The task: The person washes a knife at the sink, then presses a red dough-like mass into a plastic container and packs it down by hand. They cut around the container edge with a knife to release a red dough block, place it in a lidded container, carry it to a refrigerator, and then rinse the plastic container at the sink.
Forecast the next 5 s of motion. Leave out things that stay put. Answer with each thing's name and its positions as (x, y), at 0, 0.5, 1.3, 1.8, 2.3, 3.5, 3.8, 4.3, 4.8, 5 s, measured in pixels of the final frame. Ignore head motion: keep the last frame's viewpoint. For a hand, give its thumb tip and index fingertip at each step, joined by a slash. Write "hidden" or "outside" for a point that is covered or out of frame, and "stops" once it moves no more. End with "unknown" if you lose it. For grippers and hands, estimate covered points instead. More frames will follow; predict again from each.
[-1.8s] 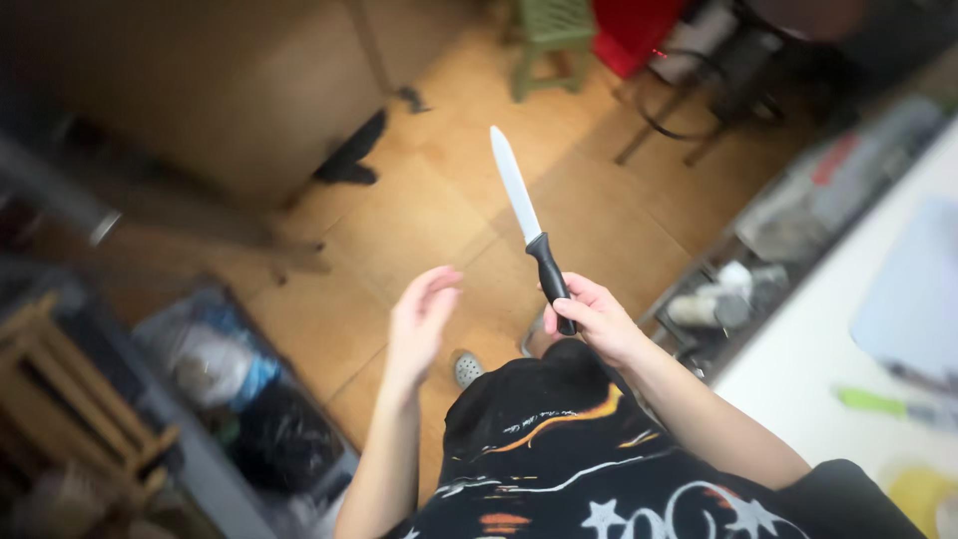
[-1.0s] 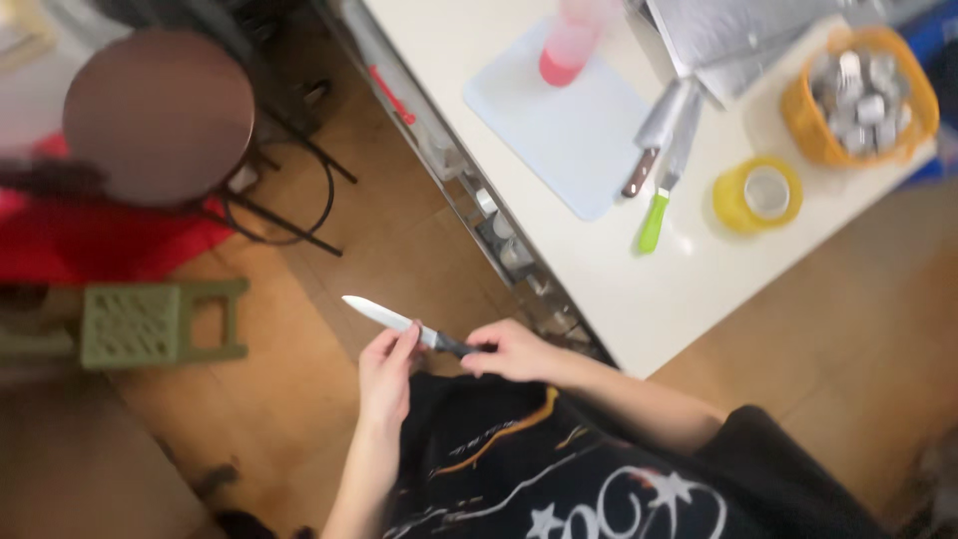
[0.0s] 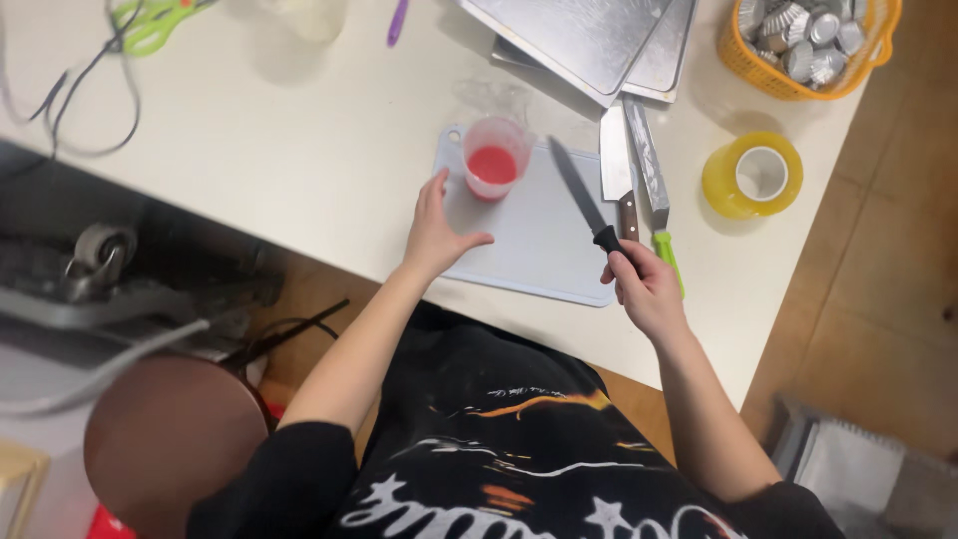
black-handled knife: (599, 228) (537, 215) (502, 215) (511, 221) (516, 226) (504, 244) (444, 181) (428, 170) (436, 162) (443, 163)
translucent plastic measuring cup with red dough: (493, 159) (498, 216) (485, 230) (491, 226) (493, 222) (479, 236) (418, 192) (418, 184) (424, 177) (437, 184)
left hand: (490, 238)/(441, 171) (485, 255)/(512, 191) (483, 274)/(510, 212) (487, 274)/(511, 207) (491, 274)/(509, 205) (481, 273)/(488, 212) (441, 236)/(417, 169) (427, 237)/(436, 156) (448, 227)/(443, 154) (451, 229)/(446, 156)
right hand: (612, 258)/(603, 249) (567, 251)/(574, 240) (519, 264)/(525, 250) (516, 264)/(527, 253) (519, 278)/(524, 271) (512, 294)/(518, 292) (463, 215)/(467, 211) (460, 212)/(462, 195) (462, 205)/(463, 195) (464, 204)/(467, 205)

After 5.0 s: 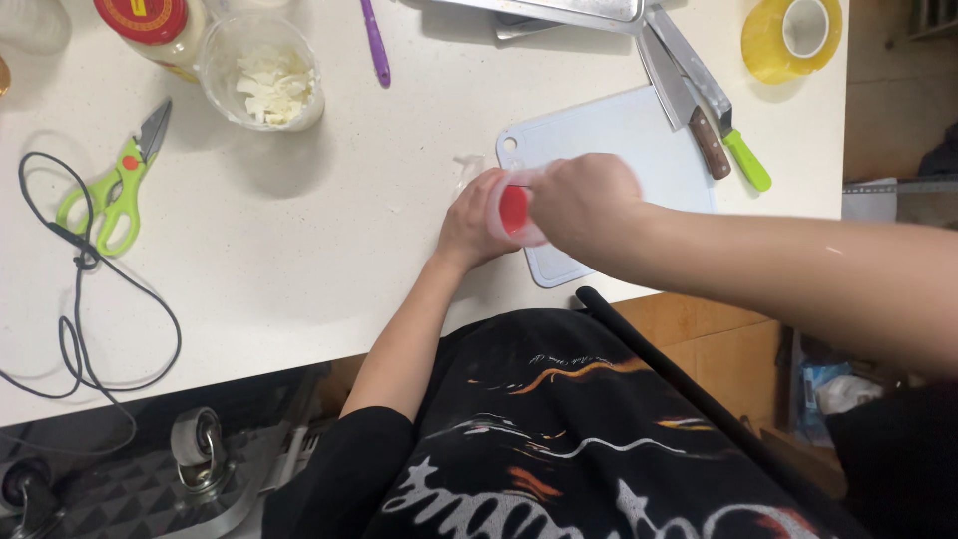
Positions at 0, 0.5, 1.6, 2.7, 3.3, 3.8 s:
black-handled knife: (528, 189) (508, 185) hidden hidden (505, 201) (497, 197)
translucent plastic measuring cup with red dough: (518, 208) (504, 207) (497, 206) (486, 191) (487, 227) (496, 214)
left hand: (530, 235)/(497, 171) (531, 230)/(481, 182) (520, 234)/(477, 174) (512, 218)/(467, 162) (502, 242)/(447, 205) (513, 243)/(476, 184)
right hand: (579, 221)/(576, 217) (551, 218)/(547, 197) (541, 223)/(535, 211) (523, 207)/(522, 203) (559, 214)/(555, 202) (553, 218)/(547, 202)

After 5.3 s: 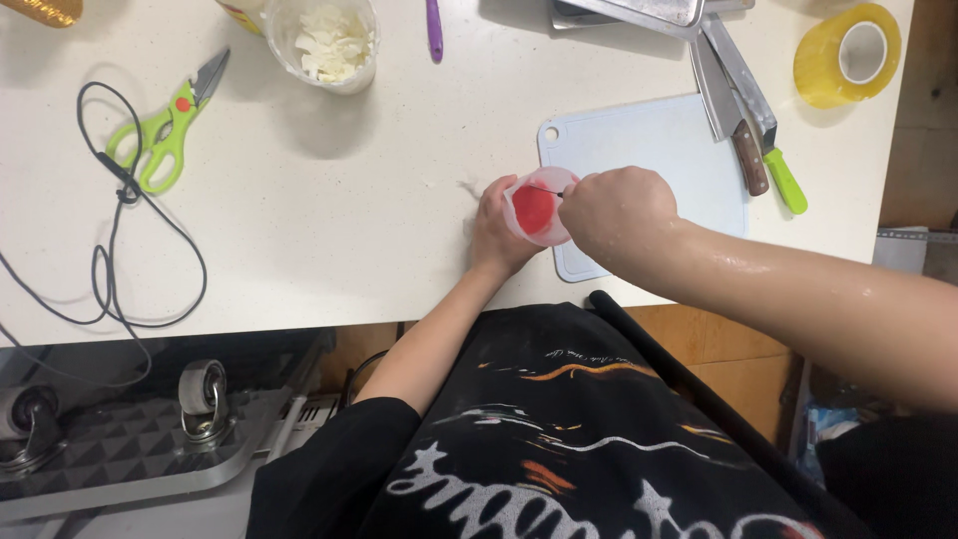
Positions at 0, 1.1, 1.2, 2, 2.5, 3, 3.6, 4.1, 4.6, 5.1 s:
black-handled knife: (555, 193) (535, 172) (537, 175) (583, 209) (566, 193) (573, 201) (582, 210) (576, 202) (571, 194) (560, 183)
translucent plastic measuring cup with red dough: (539, 207) (526, 192) (527, 193) (546, 220) (550, 201) (548, 216) (545, 228) (540, 205) (552, 212) (547, 202)
left hand: (559, 234)/(509, 180) (554, 216)/(514, 165) (554, 216)/(513, 165) (558, 241)/(519, 192) (556, 246)/(536, 163) (568, 243)/(537, 186) (559, 267)/(508, 200) (559, 225)/(522, 170) (563, 231)/(526, 180) (569, 225)/(522, 174)
right hand: (610, 226)/(605, 214) (571, 219)/(568, 211) (574, 216)/(571, 211) (632, 242)/(628, 231) (603, 235)/(602, 229) (589, 243)/(587, 239) (622, 244)/(619, 231) (580, 209)/(581, 203) (610, 217)/(614, 217) (602, 219)/(603, 220)

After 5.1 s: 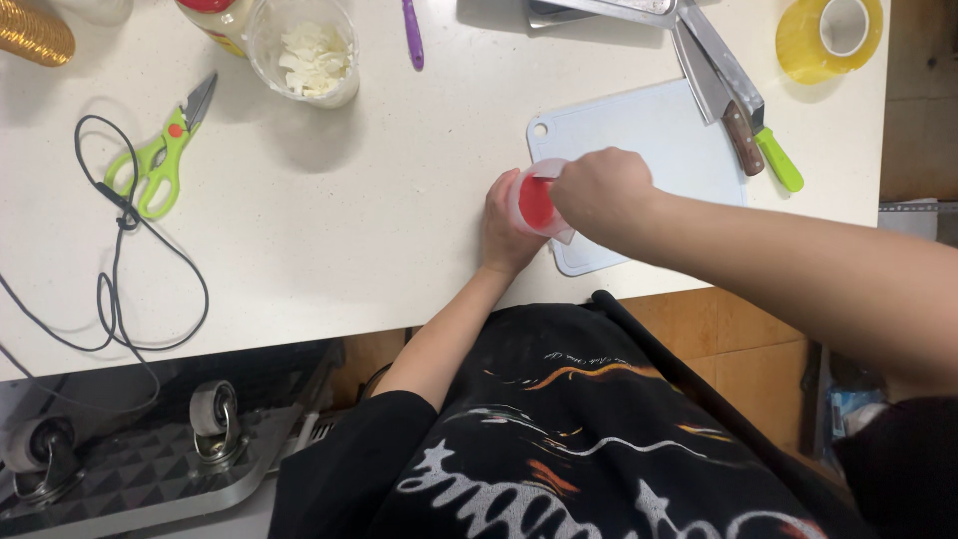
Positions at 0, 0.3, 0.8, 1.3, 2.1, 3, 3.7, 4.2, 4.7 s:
black-handled knife: (549, 178) (551, 176) (578, 164) (579, 209) (685, 154) (620, 175) (678, 214) (653, 234) (656, 224)
translucent plastic measuring cup with red dough: (540, 199) (547, 185) (554, 183) (561, 199) (534, 189) (510, 228) (556, 214) (590, 274) (590, 260)
left hand: (564, 221)/(512, 174) (563, 209)/(515, 162) (566, 208)/(521, 162) (568, 220)/(529, 174) (543, 214)/(508, 164) (545, 247)/(485, 210) (547, 258)/(529, 186) (590, 318)/(574, 242) (591, 301)/(567, 237)
right hand: (595, 211)/(595, 212) (603, 197)/(597, 196) (634, 192)/(631, 195) (600, 216)/(607, 227) (690, 175)/(684, 176) (625, 192)/(619, 201) (702, 213)/(692, 197) (657, 236)/(641, 234) (655, 232)/(642, 229)

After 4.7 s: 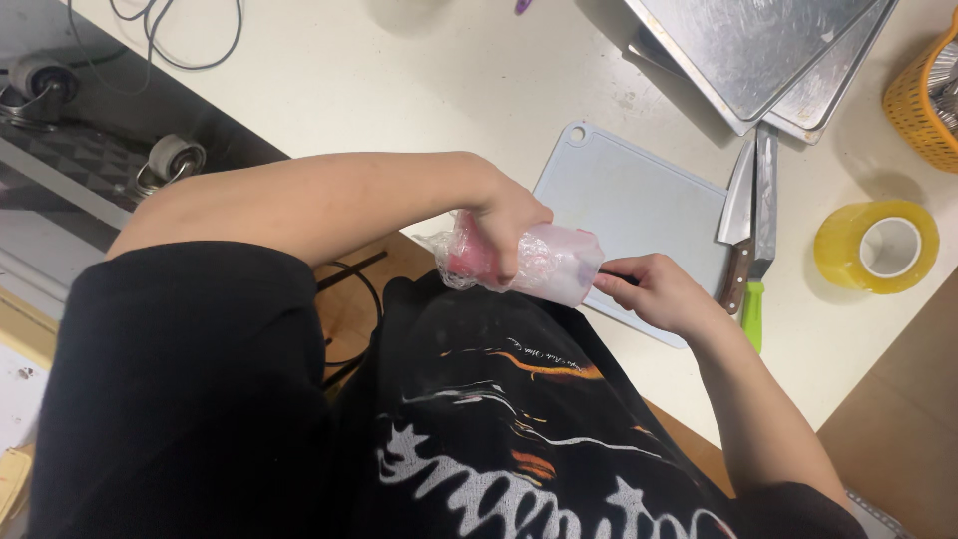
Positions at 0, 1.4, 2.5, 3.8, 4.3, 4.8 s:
black-handled knife: (602, 273) (632, 288) (632, 239) stops
translucent plastic measuring cup with red dough: (527, 258) (533, 259) (498, 216) (449, 199) (450, 199) (481, 158)
left hand: (496, 281)/(529, 232) (497, 292)/(543, 216) (472, 190)/(515, 224) (431, 159)/(469, 187) (436, 151)/(461, 206) (437, 210)/(482, 133)
right hand: (598, 283)/(595, 280) (650, 304)/(631, 302) (724, 67)/(786, 45) (482, 223)/(497, 149) (418, 230)/(467, 156) (436, 170)/(521, 123)

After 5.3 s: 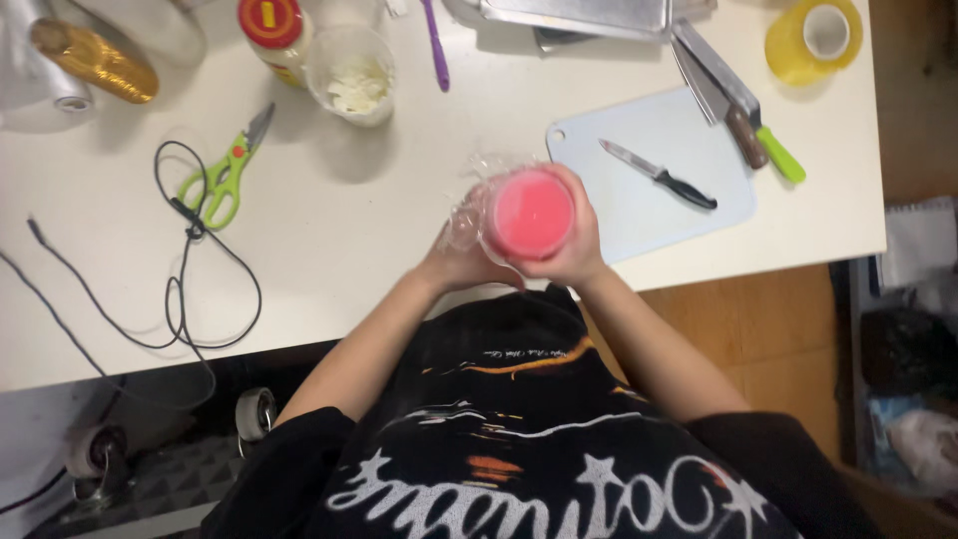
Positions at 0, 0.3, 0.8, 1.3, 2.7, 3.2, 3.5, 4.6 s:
black-handled knife: (657, 174) (657, 174) (652, 176) (559, 261) (535, 242) (529, 240) (533, 247) (538, 295)
translucent plastic measuring cup with red dough: (528, 217) (505, 234) (470, 183) (463, 143) (486, 176) (475, 177) (476, 177) (502, 202)
left hand: (520, 286)/(517, 199) (512, 267)/(501, 182) (445, 180)/(466, 156) (456, 153)/(434, 102) (500, 190)/(481, 140) (488, 193)/(465, 137) (489, 198)/(466, 139) (491, 215)/(499, 157)
right hand: (510, 263)/(544, 168) (572, 186)/(558, 158) (648, 192)/(660, 179) (571, 280)/(568, 278) (534, 249)/(527, 262) (530, 254)/(520, 240) (534, 261)/(526, 264) (540, 256)/(530, 274)

